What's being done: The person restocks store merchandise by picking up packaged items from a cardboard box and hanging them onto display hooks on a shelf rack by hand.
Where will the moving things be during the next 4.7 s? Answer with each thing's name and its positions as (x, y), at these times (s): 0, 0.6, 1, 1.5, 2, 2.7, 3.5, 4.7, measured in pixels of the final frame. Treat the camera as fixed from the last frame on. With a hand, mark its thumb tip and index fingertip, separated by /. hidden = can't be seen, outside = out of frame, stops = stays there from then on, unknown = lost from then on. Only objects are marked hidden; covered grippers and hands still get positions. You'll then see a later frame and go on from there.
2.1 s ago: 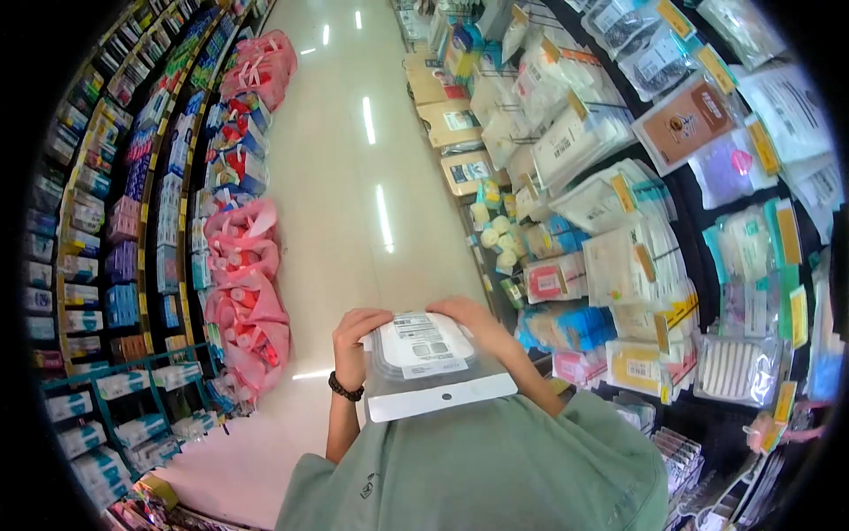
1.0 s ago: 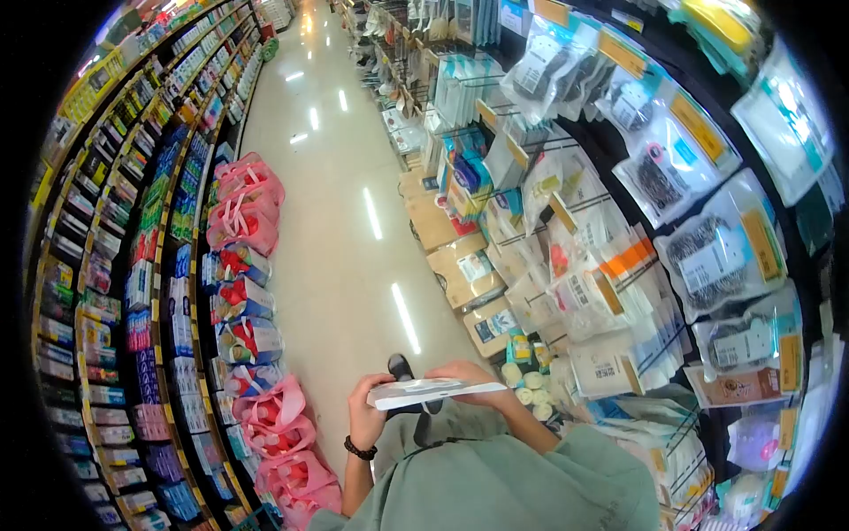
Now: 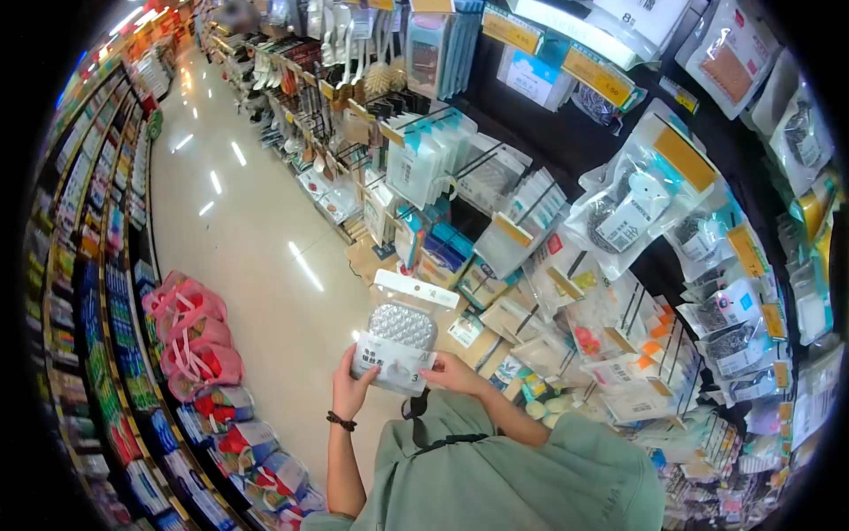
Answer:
silver scouring cloth pack: (401, 335) (438, 154) (445, 123) (434, 104) (452, 105) (583, 236) hidden hidden
left hand: (373, 366)/(361, 345) (391, 254)/(391, 246) (402, 229)/(405, 225) (399, 218)/(404, 214) (418, 204)/(422, 202) (437, 273)/(438, 275) (510, 449)/(509, 450) unknown
right hand: (419, 373)/(412, 364) (430, 270)/(429, 264) (436, 249)/(439, 246) (432, 238)/(437, 237) (446, 228)/(461, 228) (489, 424)/(539, 394) unknown

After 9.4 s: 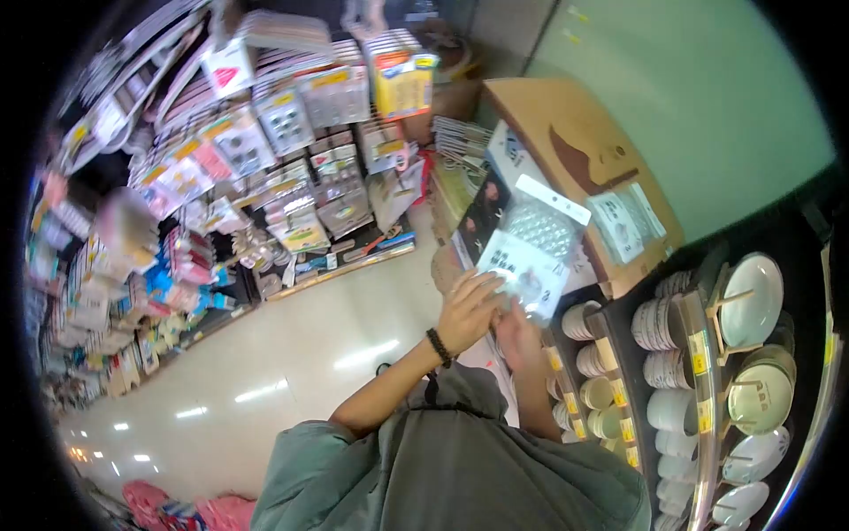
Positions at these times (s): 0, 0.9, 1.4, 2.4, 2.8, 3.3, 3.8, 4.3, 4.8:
silver scouring cloth pack: (535, 248) (224, 414) (170, 406) (107, 418) (95, 408) (75, 403) (72, 414) (66, 395) (56, 373)
left hand: (490, 307)/(502, 294) (229, 428)/(220, 422) (170, 414)/(164, 412) (112, 427)/(112, 430) (100, 411)/(97, 421) (80, 400)/(77, 410) (74, 411)/(72, 419) (69, 401)/(66, 403) (59, 381)/(55, 380)
right hand: (515, 299)/(508, 281) (247, 406)/(242, 404) (170, 371)/(171, 373) (100, 412)/(105, 412) (93, 404)/(96, 404) (73, 402)/(76, 404) (71, 414)/(73, 415) (66, 396)/(68, 395) (56, 376)/(57, 373)

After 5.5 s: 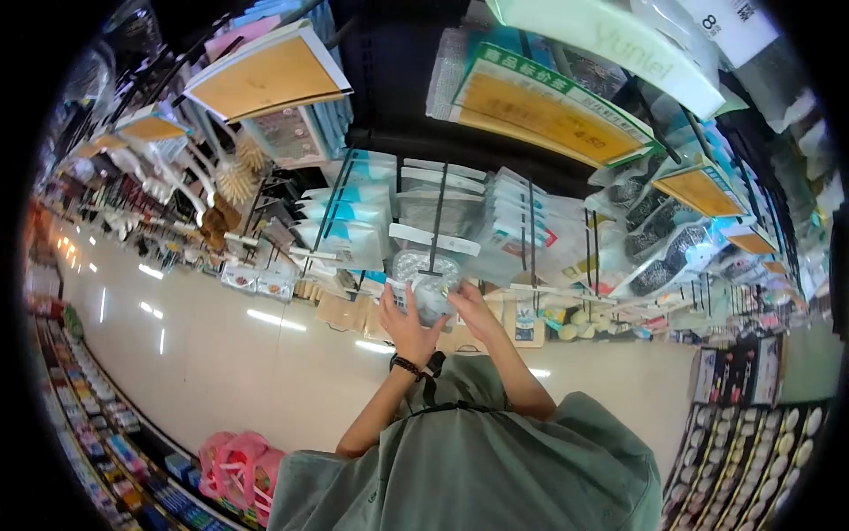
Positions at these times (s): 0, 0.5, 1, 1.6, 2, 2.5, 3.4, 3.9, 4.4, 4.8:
silver scouring cloth pack: (427, 273) (438, 223) (438, 223) hidden hidden hidden hidden hidden hidden hidden
left hand: (445, 316)/(408, 282) (432, 281)/(414, 250) (447, 415)/(451, 405) (582, 477)/(584, 471) (631, 471)/(630, 467) (703, 431)/(708, 424) (738, 407)/(741, 403) (751, 402)/(751, 402) (759, 401)/(759, 401) (767, 407)/(768, 407)
right hand: (444, 290)/(439, 278) (458, 305)/(477, 282) (517, 425)/(516, 414) (594, 482)/(592, 474) (642, 477)/(640, 471) (698, 443)/(697, 438) (737, 412)/(736, 409) (750, 406)/(749, 403) (759, 405)/(759, 402) (765, 411)/(765, 409)

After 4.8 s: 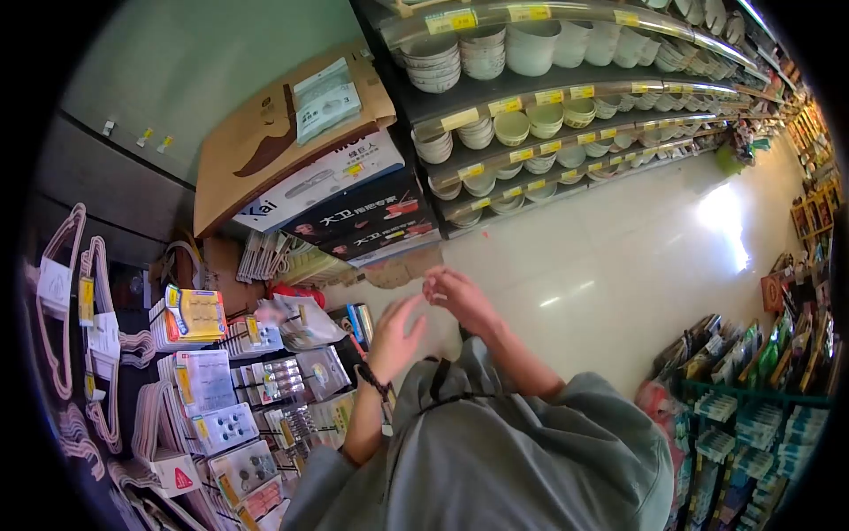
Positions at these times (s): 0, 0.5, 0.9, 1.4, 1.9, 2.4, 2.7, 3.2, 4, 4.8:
silver scouring cloth pack: (325, 100) (325, 100) (356, 127) (391, 177) (546, 322) (577, 480) (605, 522) outside outside outside
left hand: (424, 319)/(420, 295) (344, 130)/(342, 116) (355, 149)/(358, 126) (385, 183)/(380, 154) (531, 356)/(556, 331) (569, 492)/(564, 485) (618, 524)/(595, 529) outside outside outside
right hand: (438, 277)/(429, 277) (408, 174)/(394, 171) (362, 148)/(357, 150) (398, 198)/(401, 165) (487, 368)/(539, 365) (524, 495)/(560, 509) outside outside outside unknown

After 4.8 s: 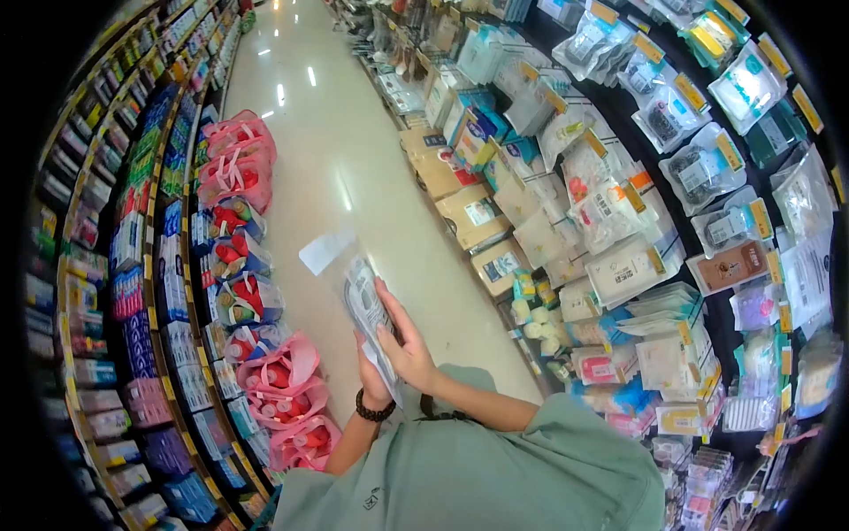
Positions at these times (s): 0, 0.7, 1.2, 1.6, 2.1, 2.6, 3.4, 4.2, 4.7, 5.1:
silver scouring cloth pack: (359, 305) (418, 136) (457, 96) (475, 102) (485, 71) (490, 70) (524, 68) hidden hidden hidden
left hand: (357, 337)/(373, 309) (418, 144)/(397, 125) (453, 112)/(440, 88) (459, 97)/(461, 88) (468, 63)/(474, 61) (473, 61)/(476, 61) (486, 80)/(485, 71) (451, 208)/(456, 218) (490, 314)/(491, 325) (541, 398)/(540, 406)
right hand: (381, 328)/(381, 289) (436, 145)/(413, 141) (476, 106)/(464, 105) (485, 111)/(480, 113) (490, 76)/(491, 79) (493, 74)/(497, 78) (478, 135)/(485, 140) (445, 213)/(446, 219) (469, 300)/(465, 307) (539, 387)/(536, 389)

